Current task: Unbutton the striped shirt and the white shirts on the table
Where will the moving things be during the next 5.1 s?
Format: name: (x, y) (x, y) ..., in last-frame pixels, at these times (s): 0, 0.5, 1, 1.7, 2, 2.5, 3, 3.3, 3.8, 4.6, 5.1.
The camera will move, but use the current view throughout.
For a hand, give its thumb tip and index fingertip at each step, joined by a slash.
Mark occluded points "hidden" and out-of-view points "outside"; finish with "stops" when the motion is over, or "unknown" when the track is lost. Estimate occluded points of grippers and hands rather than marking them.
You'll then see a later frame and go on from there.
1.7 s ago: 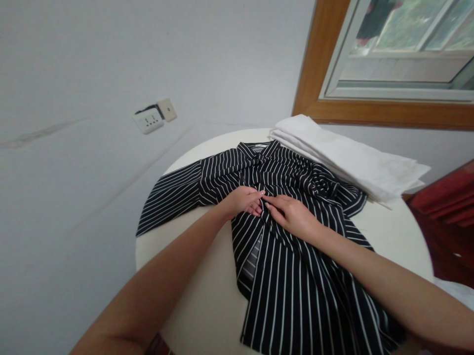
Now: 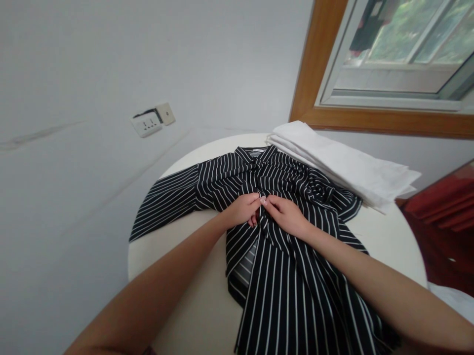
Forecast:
left hand: (266, 198)/(260, 209) (264, 201)/(261, 210) (266, 210)/(262, 211) (265, 205)/(261, 210) (267, 207)/(260, 209) (262, 200)/(261, 202) (257, 203)/(252, 203) (251, 192)/(247, 193) (256, 201)/(256, 199) (262, 219)/(255, 217) (260, 221)/(255, 219)
right hand: (264, 202)/(268, 212) (267, 200)/(267, 206) (265, 201)/(270, 211) (267, 199)/(271, 211) (267, 199)/(270, 210) (269, 196)/(271, 204) (271, 192)/(273, 193) (267, 216)/(269, 216) (283, 211)/(275, 209) (271, 209)/(279, 213) (279, 212)/(280, 210)

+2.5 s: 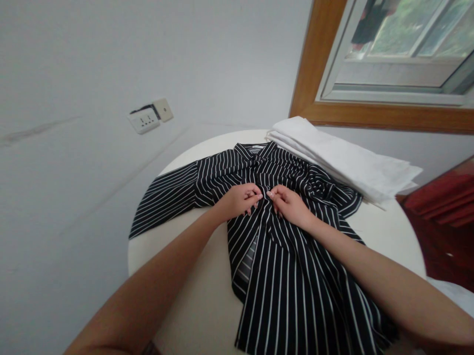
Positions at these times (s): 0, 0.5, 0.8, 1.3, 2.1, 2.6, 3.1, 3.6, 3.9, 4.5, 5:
black and white striped shirt: (281, 228) (282, 226) (281, 229) (282, 225) (281, 226) (280, 226) (281, 225) (280, 218) stops
left hand: (262, 197)/(261, 199) (256, 200)/(251, 200) (250, 189)/(247, 190) (256, 198)/(256, 196) (262, 216)/(254, 214) (260, 218)/(255, 216) (262, 213)/(252, 215) (264, 190)/(260, 196) (266, 193)/(264, 198) stops
right hand: (269, 193)/(271, 201) (271, 189)/(273, 190) (267, 213)/(269, 213) (282, 208)/(274, 206) (271, 206)/(279, 210) (279, 209)/(280, 207) (276, 202)/(276, 204) (276, 191)/(276, 193) (275, 195)/(273, 196) (272, 200)/(272, 196) (272, 199)/(271, 196)

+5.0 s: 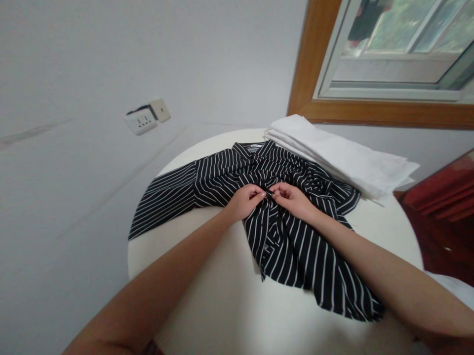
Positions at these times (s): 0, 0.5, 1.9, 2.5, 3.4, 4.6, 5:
black and white striped shirt: (278, 216) (278, 216) (278, 218) (278, 218) (279, 215) (279, 204) (278, 207)
left hand: (265, 194)/(264, 197) (263, 194)/(264, 198) (266, 192)/(264, 201) (266, 194)/(264, 201) (259, 201)/(252, 203) (260, 199)/(255, 198) (260, 205)/(254, 201)
right hand: (271, 198)/(270, 194) (271, 196)/(268, 196) (267, 201)/(270, 203) (267, 192)/(272, 202) (280, 202)/(283, 205) (278, 179)/(280, 179) (271, 189)/(278, 199)

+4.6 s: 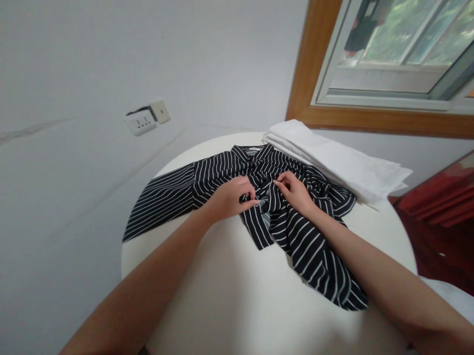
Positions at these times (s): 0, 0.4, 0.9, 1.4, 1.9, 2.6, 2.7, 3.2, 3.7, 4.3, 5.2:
left hand: (258, 201)/(253, 200) (258, 208)/(252, 203) (260, 208)/(254, 205) (263, 195)/(257, 197) (259, 188)/(253, 191) (264, 195)/(259, 200) (262, 195)/(259, 199) (261, 194)/(258, 200) (262, 197)/(259, 203) (260, 197)/(259, 204) (263, 193)/(261, 203)
right hand: (276, 182)/(278, 183) (269, 192)/(276, 202) (278, 206)/(277, 205) (279, 191)/(280, 193) (269, 194)/(268, 196) (267, 198)/(264, 195) (267, 199)/(263, 196) (268, 198)/(264, 195) (270, 197)/(263, 197) (264, 198)/(264, 197) (265, 202)/(261, 198)

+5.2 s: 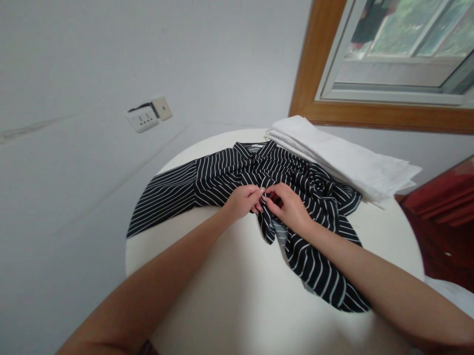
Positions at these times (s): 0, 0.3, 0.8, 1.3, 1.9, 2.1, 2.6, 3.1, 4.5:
black and white striped shirt: (276, 208) (275, 208) (276, 208) (276, 208) (277, 208) (275, 207) (273, 199) (271, 185) (270, 209)
left hand: (265, 190)/(263, 200) (263, 190)/(261, 200) (267, 192)/(262, 201) (267, 200)/(263, 204) (268, 199)/(266, 201) (259, 188)/(257, 195) (258, 209)/(257, 183) (242, 176)/(245, 176) (247, 194)/(245, 177)
right hand: (267, 199)/(263, 196) (267, 201)/(262, 197) (271, 194)/(265, 195) (270, 196)/(271, 196) (271, 191)/(273, 202) (275, 188)/(275, 197) (275, 210)/(275, 191) (294, 174)/(292, 180) (307, 221)/(298, 221)

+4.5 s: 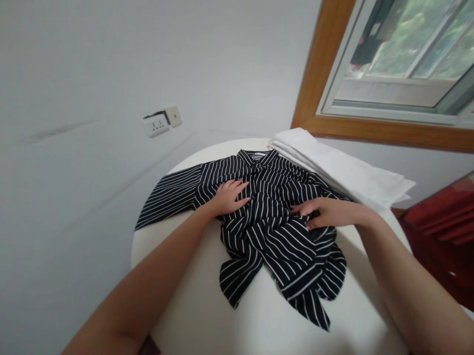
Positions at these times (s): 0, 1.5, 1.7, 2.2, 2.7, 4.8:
black and white striped shirt: (271, 214) (272, 224) (273, 224) (270, 208) (267, 204) (269, 191)
left hand: (249, 199)/(248, 183) (245, 198)/(244, 186) (247, 193)/(243, 182) (237, 205)/(244, 198) (236, 188)/(242, 187) (241, 173)/(248, 175)
right hand: (305, 227)/(297, 226) (289, 197)/(287, 187) (277, 202)/(273, 194) (272, 192)/(265, 185) (274, 184)/(268, 179) unknown

